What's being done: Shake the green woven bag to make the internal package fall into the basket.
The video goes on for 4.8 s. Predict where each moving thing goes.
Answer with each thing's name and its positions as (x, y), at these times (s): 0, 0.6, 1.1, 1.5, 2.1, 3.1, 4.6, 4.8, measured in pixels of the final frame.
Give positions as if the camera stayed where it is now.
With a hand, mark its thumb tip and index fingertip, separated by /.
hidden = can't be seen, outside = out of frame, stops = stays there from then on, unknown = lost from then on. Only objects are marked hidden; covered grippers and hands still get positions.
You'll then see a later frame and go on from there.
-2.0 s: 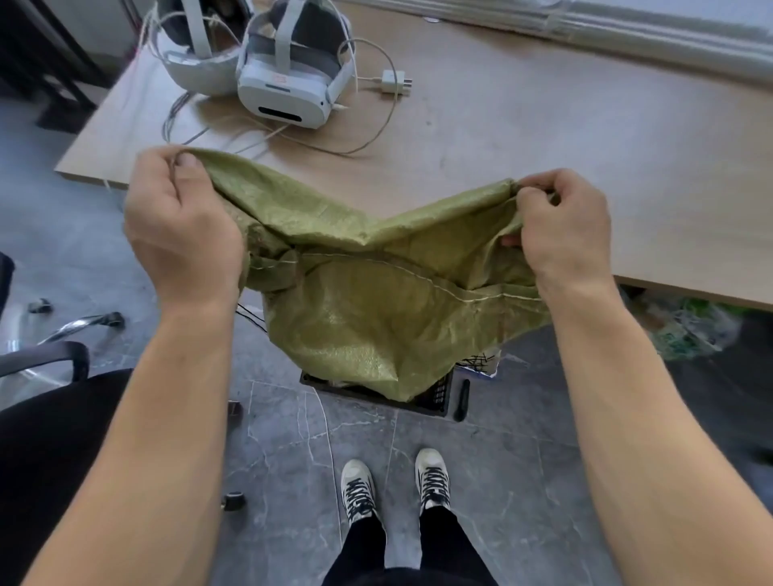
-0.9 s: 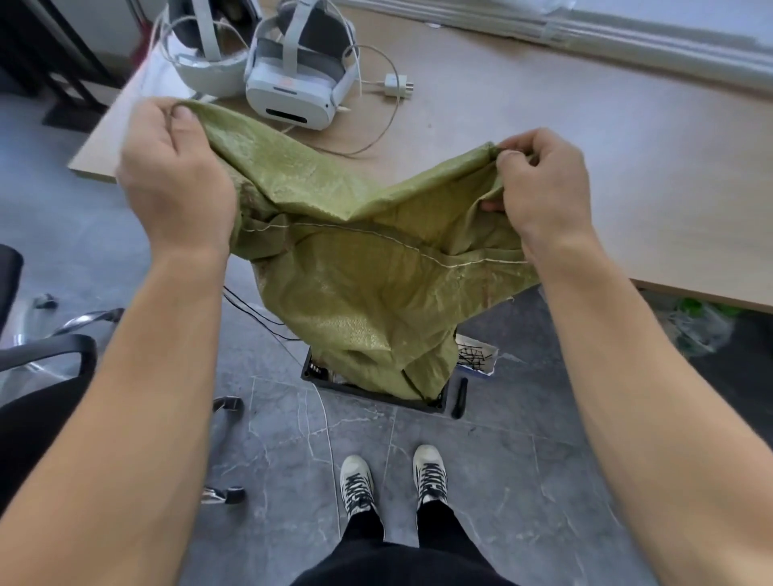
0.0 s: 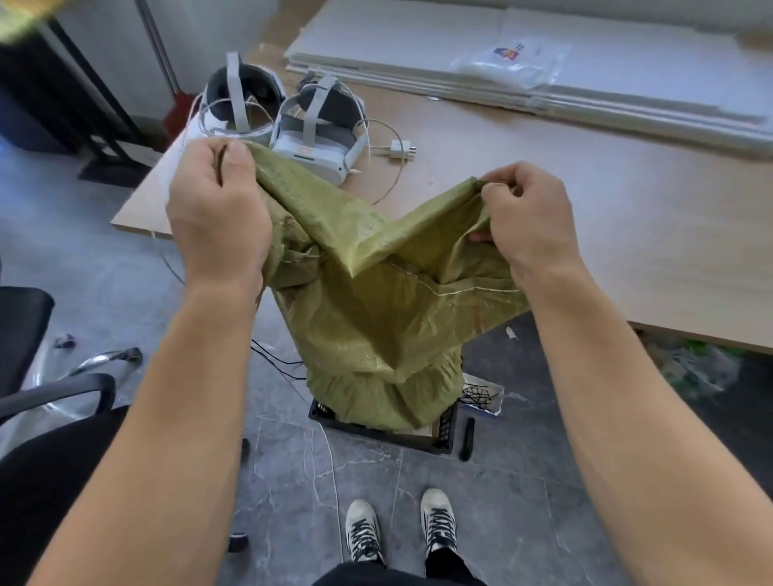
green woven bag: (377, 302) (383, 301) (405, 304) (410, 330) (406, 355) (432, 265) (406, 325) (417, 324)
left hand: (232, 145)/(252, 157) (210, 167)/(179, 56) (105, 98)/(154, 92) (104, 128)/(124, 114) (249, 103)/(250, 114) (306, 33)/(325, 29) (342, 142)/(362, 153) (360, 89)/(359, 126)
right hand: (494, 184)/(477, 180) (467, 210)/(489, 139) (604, 209)/(603, 193) (696, 147)/(683, 140) (669, 152)/(628, 105) outside (481, 194)/(484, 198) (500, 185)/(493, 196)

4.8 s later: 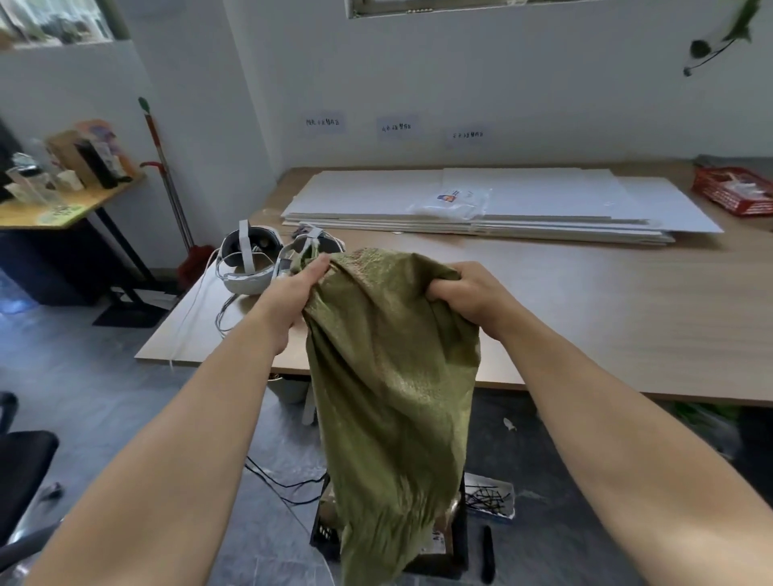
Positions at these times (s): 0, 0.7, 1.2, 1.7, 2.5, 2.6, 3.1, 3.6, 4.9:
green woven bag: (389, 399) (388, 401) (357, 387) (406, 367) (370, 406) (370, 402) (395, 385) (374, 396) (362, 395)
left hand: (333, 251)/(335, 269) (318, 300)/(339, 301) (313, 281)/(332, 294) (351, 322)/(349, 281) (309, 282)/(328, 300) (311, 278)/(332, 300) (324, 298)/(320, 254) (296, 288)/(314, 299) (287, 300)/(304, 308)
right hand: (429, 295)/(428, 302) (403, 297)/(419, 222) (414, 321)/(409, 283) (427, 284)/(443, 268) (404, 309)/(407, 252) (410, 303)/(412, 271) (419, 270)/(442, 236) (403, 313)/(427, 213) (408, 315)/(438, 211)

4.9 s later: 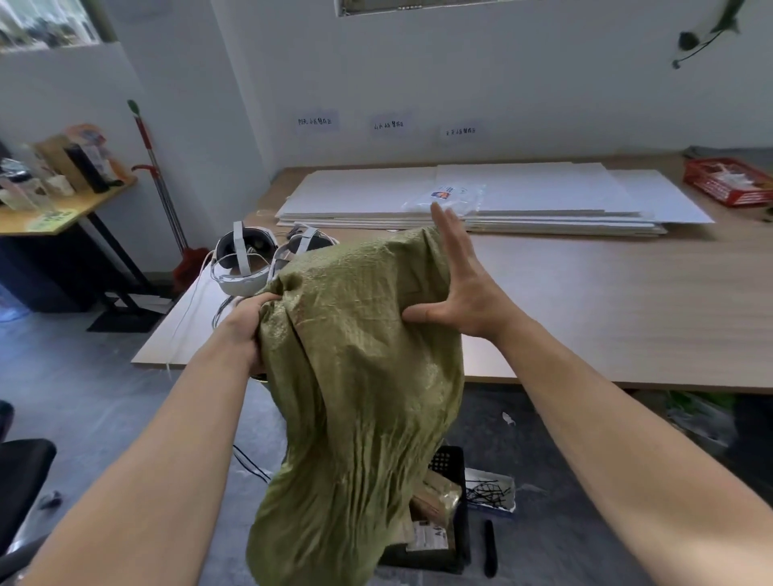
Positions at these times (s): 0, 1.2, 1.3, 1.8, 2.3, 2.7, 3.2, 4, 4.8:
green woven bag: (360, 393) (368, 400) (365, 395) (332, 387) (354, 365) (346, 370) (328, 393) (342, 375) (345, 369)
left hand: (283, 300)/(300, 307) (299, 285)/(303, 295) (289, 290)/(297, 294) (270, 275)/(304, 287) (282, 284)/(281, 262) (272, 284)/(280, 282) (310, 294)/(273, 243) (301, 289)/(260, 246) (300, 271)/(299, 272)
right hand: (404, 311)/(432, 206) (417, 287)/(479, 193) (411, 309)/(457, 202) (425, 297)/(427, 257) (435, 262)/(467, 229) (413, 283)/(439, 207) (433, 248)/(454, 234) (428, 258)/(470, 206) (410, 280)/(442, 202)

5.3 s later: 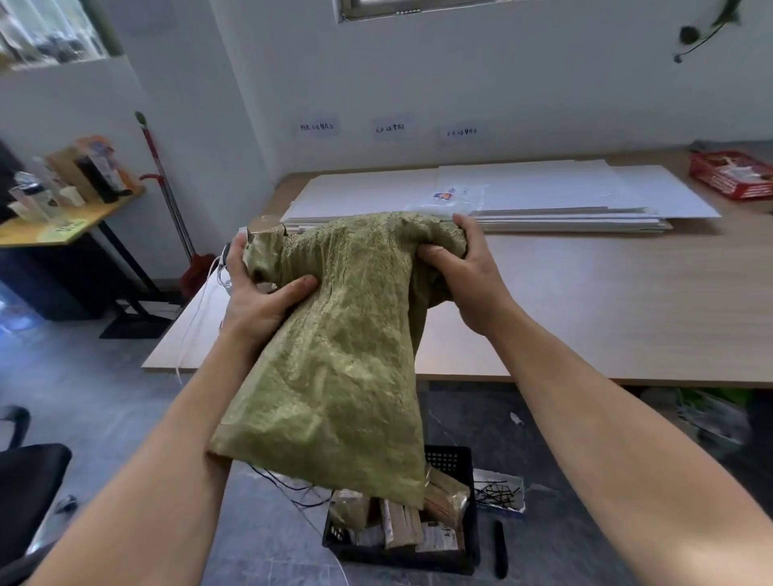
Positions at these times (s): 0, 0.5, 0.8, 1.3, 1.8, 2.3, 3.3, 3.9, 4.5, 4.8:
green woven bag: (344, 344) (349, 332) (375, 303) (356, 294) (367, 307) (367, 276) (382, 320) (380, 317) (381, 322) (432, 329)
left hand: (317, 278)/(248, 232) (311, 278)/(263, 249) (329, 300)/(260, 238) (317, 298)/(287, 276) (330, 295)/(286, 245) (319, 290)/(278, 215) (342, 353)/(317, 284) (312, 327)/(318, 294) (316, 326)/(327, 319) (380, 333)/(364, 330)
right hand: (414, 246)/(444, 212) (411, 281)/(431, 211) (416, 251)/(429, 216) (410, 248)/(442, 214) (413, 278)/(458, 200) (427, 234)/(457, 226) (451, 318)/(446, 303) (440, 337)/(438, 325) (457, 339)/(446, 334) (481, 324)/(505, 324)

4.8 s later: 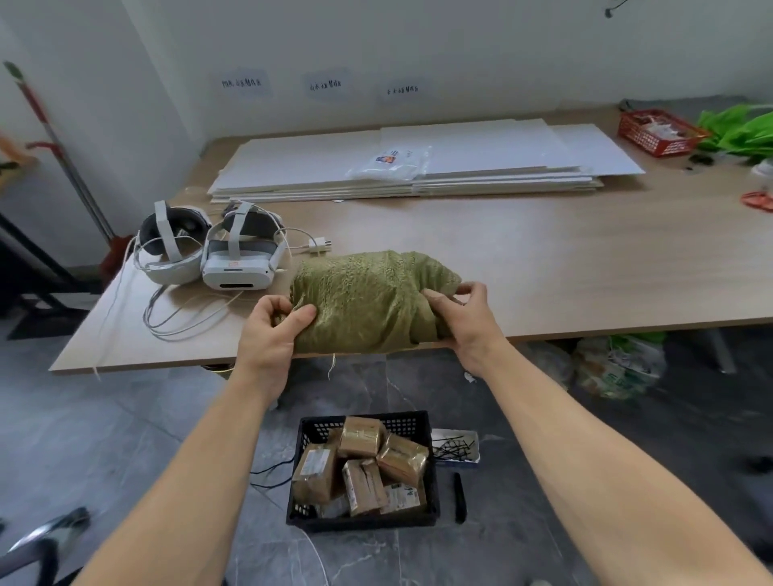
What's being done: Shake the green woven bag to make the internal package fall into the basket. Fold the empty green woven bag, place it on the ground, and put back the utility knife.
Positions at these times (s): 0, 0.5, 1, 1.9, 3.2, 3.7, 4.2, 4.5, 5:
green woven bag: (371, 301) (505, 376) (491, 473) (482, 519) (428, 547) (429, 546) (433, 546) (438, 545) (444, 545)
left hand: (314, 310)/(295, 308) (461, 405)/(445, 386) (458, 482)/(447, 469) (457, 523)/(441, 510) (398, 551)/(382, 537) (394, 542)/(387, 531) (417, 541)/(400, 528) (420, 536)/(408, 531) (430, 541)/(424, 544)
right hand: (422, 292)/(447, 290) (547, 377)/(541, 358) (524, 470)/(519, 457) (507, 514)/(507, 510) (446, 543)/(448, 529) (452, 508)/(452, 505) (449, 512)/(447, 503) (447, 505)/(452, 500) (465, 504)/(464, 494)

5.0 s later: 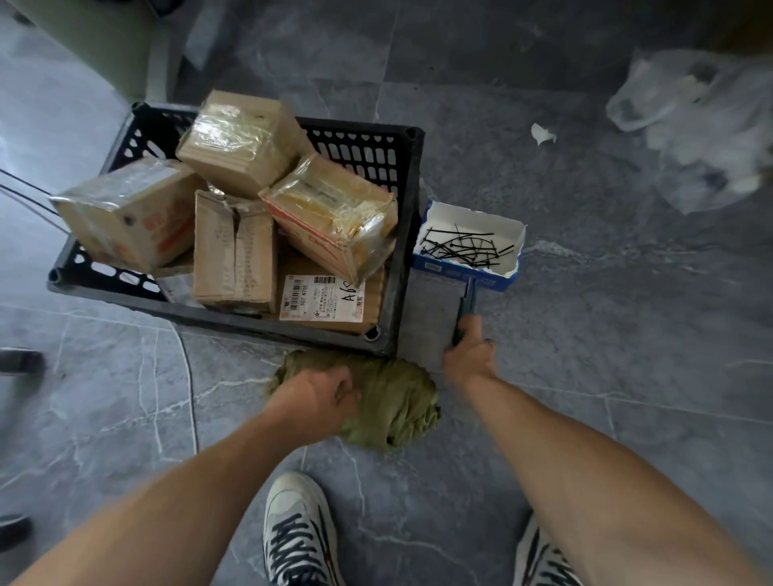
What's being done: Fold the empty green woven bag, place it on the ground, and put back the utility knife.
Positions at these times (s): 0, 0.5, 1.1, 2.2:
black utility knife: (465, 311) (495, 282) hidden hidden
left hand: (356, 390)/(346, 391) (405, 336)/(406, 343) unknown
right hand: (458, 344)/(462, 327) (476, 361)/(501, 340) unknown

